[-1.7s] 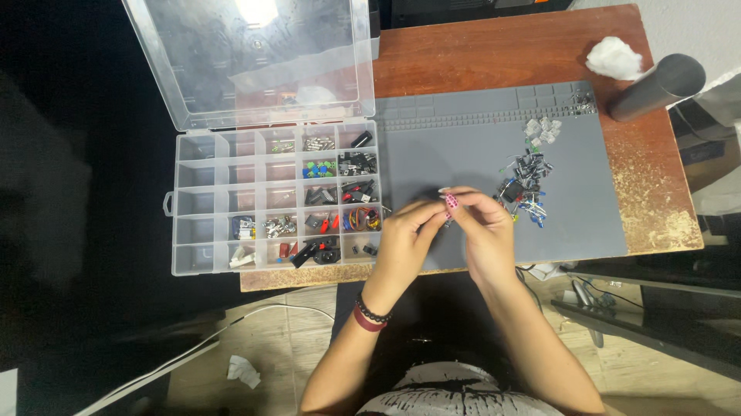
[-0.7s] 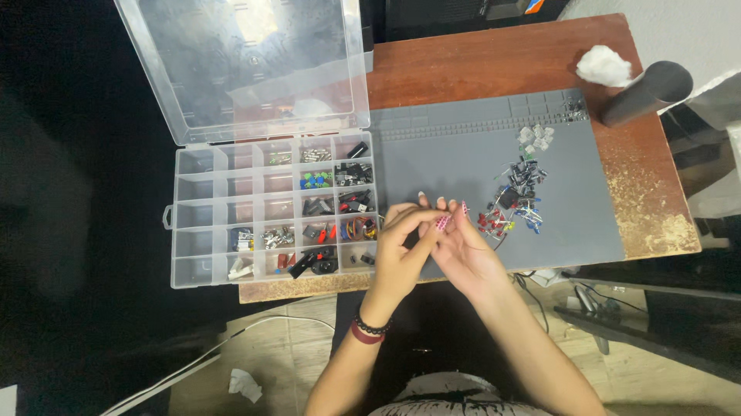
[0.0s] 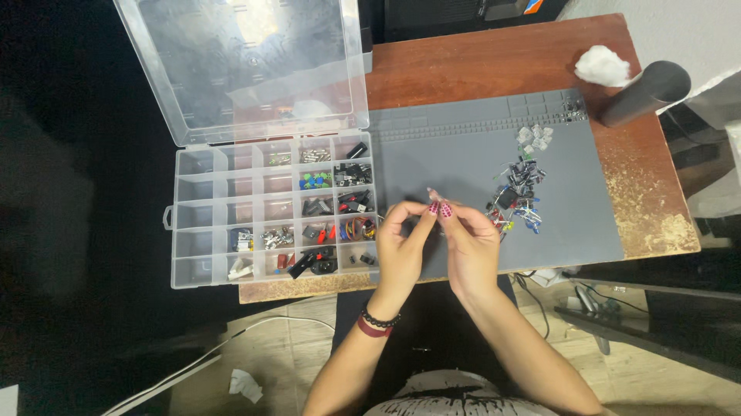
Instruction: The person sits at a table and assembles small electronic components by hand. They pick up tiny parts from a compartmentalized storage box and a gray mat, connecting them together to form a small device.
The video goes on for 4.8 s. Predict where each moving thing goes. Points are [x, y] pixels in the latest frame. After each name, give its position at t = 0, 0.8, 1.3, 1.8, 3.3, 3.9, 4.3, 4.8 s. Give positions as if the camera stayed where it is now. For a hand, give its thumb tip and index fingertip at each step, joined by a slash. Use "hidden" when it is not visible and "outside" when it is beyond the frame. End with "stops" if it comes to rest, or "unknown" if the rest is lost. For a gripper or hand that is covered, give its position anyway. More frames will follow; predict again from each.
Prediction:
small green LED with wire leads: [439, 203] [444, 206] [441, 204] [447, 212] [444, 214] [440, 217] [452, 211] [448, 214]
left hand: [435, 209]/[433, 210] [435, 212]/[436, 214] [438, 211]/[443, 196] [444, 219]/[445, 208] [442, 218]/[442, 211] [445, 227]/[432, 214] [444, 225]/[453, 224] [439, 216]/[446, 219]
right hand: [442, 207]/[441, 204] [453, 204]/[444, 231] [445, 205]/[433, 224] [449, 207]/[451, 232] [441, 220]/[438, 239] [445, 213]/[447, 219] [461, 202]/[458, 211] [456, 208]/[450, 218]

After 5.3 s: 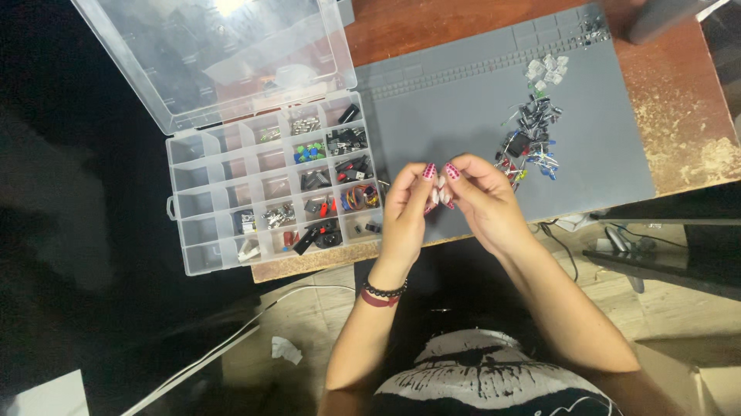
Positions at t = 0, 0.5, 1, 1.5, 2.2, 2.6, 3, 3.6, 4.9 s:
small green LED with wire leads: [439, 170] [442, 167] [435, 165] [432, 174] [445, 170] [450, 171] [443, 175] [390, 191] [420, 208]
left hand: [429, 172]/[442, 180] [433, 177]/[432, 153] [417, 171]/[422, 159] [440, 186]/[415, 144] [452, 191]/[453, 181] [445, 188]/[454, 179] [442, 192]/[446, 181] [381, 198]/[387, 194] [254, 139]/[252, 137]
right hand: [451, 171]/[443, 177] [455, 166]/[442, 177] [454, 169]/[443, 176] [436, 179]/[435, 172] [444, 166]/[447, 167] [452, 163]/[450, 173] [446, 165]/[445, 173] [400, 191]/[395, 181] [433, 202]/[430, 204]

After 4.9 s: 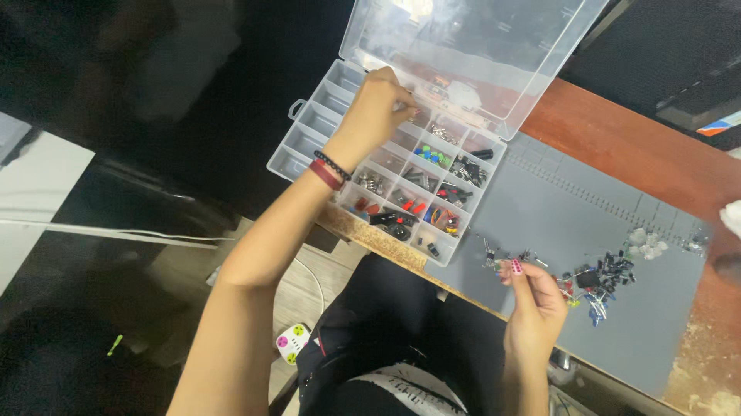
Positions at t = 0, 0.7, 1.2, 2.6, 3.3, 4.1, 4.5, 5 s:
small green LED with wire leads: [501, 265] [549, 272] [610, 275] [572, 250] [558, 234] [555, 223] [565, 223] [551, 226]
left hand: [417, 113]/[418, 111] [452, 111]/[457, 108] [550, 264]/[559, 259] [547, 243]/[567, 230] [548, 228]/[551, 233] [547, 224]/[543, 230] [547, 213]/[559, 205] [539, 225]/[539, 218]
right hand: [516, 268]/[512, 268] [561, 281]/[559, 277] [604, 280]/[622, 278] [581, 251]/[602, 244] [568, 244]/[580, 235] [565, 230]/[552, 232] [567, 228]/[540, 237] [547, 235]/[569, 229]

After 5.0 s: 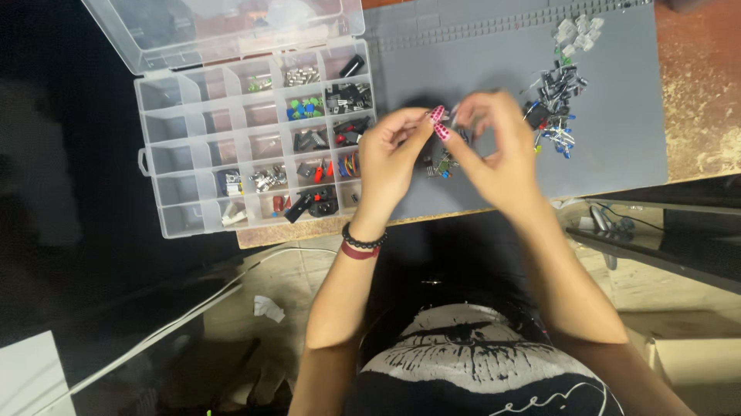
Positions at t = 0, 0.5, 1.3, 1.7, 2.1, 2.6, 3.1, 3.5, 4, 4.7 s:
small green LED with wire leads: [445, 116] [445, 121] [446, 125] [449, 121] [459, 117] [438, 119] [441, 133] [445, 134] [500, 147] [579, 84]
left hand: [436, 120]/[433, 112] [453, 126]/[447, 120] [446, 133]/[449, 123] [452, 131]/[445, 119] [457, 138]/[450, 121] [428, 129]/[434, 129] [431, 139]/[434, 145] [401, 148]/[401, 143] [295, 66]/[295, 61] [427, 133]/[416, 123]
right hand: [443, 130]/[459, 110] [437, 130]/[438, 115] [442, 135]/[446, 117] [449, 126]/[454, 99] [465, 107]/[463, 102] [441, 123]/[441, 117] [451, 127]/[442, 141] [448, 139]/[444, 183] [502, 152]/[494, 190] [581, 88]/[596, 90]

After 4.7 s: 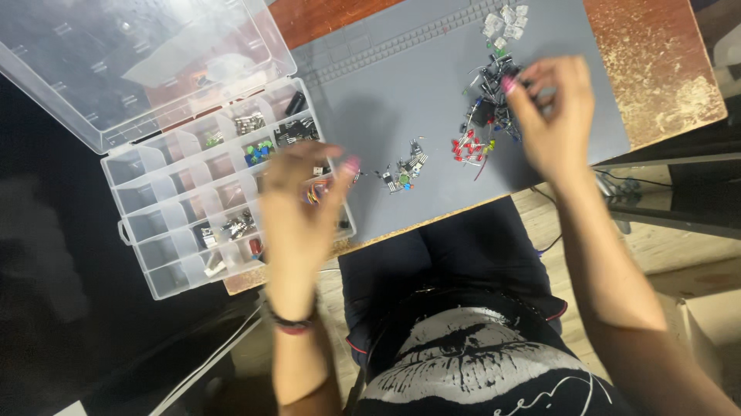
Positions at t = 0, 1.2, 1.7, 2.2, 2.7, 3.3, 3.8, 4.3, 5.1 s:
small green LED with wire leads: [506, 79] [495, 52] hidden hidden hidden hidden hidden hidden hidden
small component with thin wire leads: hidden hidden [468, 74] [373, 151] [361, 167] [369, 160] [369, 161] [370, 161] [377, 161]
left hand: [351, 166]/[343, 158] [408, 198]/[411, 187] [395, 174]/[391, 148] [371, 162]/[369, 153] [359, 174]/[361, 165] [352, 175]/[359, 169] [351, 173]/[363, 173] [360, 175]/[368, 176] [369, 170]/[369, 173]
right hand: [510, 82]/[524, 81] [510, 56]/[510, 56] [474, 69]/[479, 74] [379, 144]/[384, 143] [366, 165]/[367, 160] [383, 148]/[384, 158] [380, 153]/[381, 165] [380, 160]/[377, 171] [385, 159]/[386, 185]

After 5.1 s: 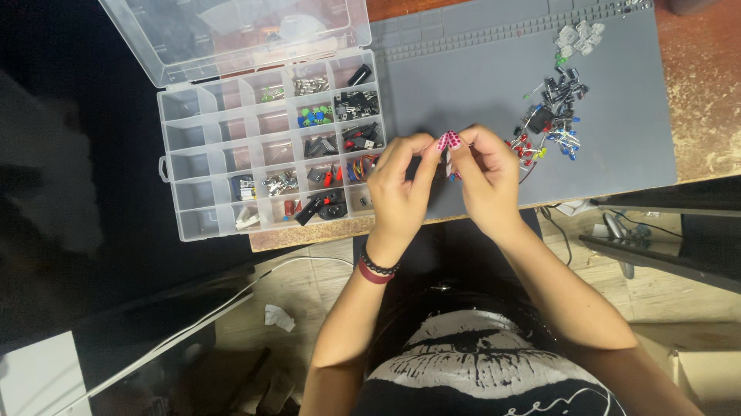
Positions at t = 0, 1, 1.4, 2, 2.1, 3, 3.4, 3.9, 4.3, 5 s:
left hand: [439, 143]/[438, 146] [426, 147]/[435, 143] [423, 144]/[436, 147] [445, 154]/[437, 152] [445, 153]/[439, 155] [437, 138]/[433, 138] [437, 138]/[429, 134] [445, 136]/[435, 116] [432, 140]/[430, 133] [443, 151]/[445, 145]
right hand: [452, 137]/[446, 164] [453, 141]/[447, 153] [451, 144]/[444, 166] [452, 141]/[443, 161] [456, 139]/[444, 157] [445, 133]/[438, 144] [450, 130]/[439, 138] [458, 128]/[445, 143] [437, 149]/[434, 136] [455, 142]/[434, 162]

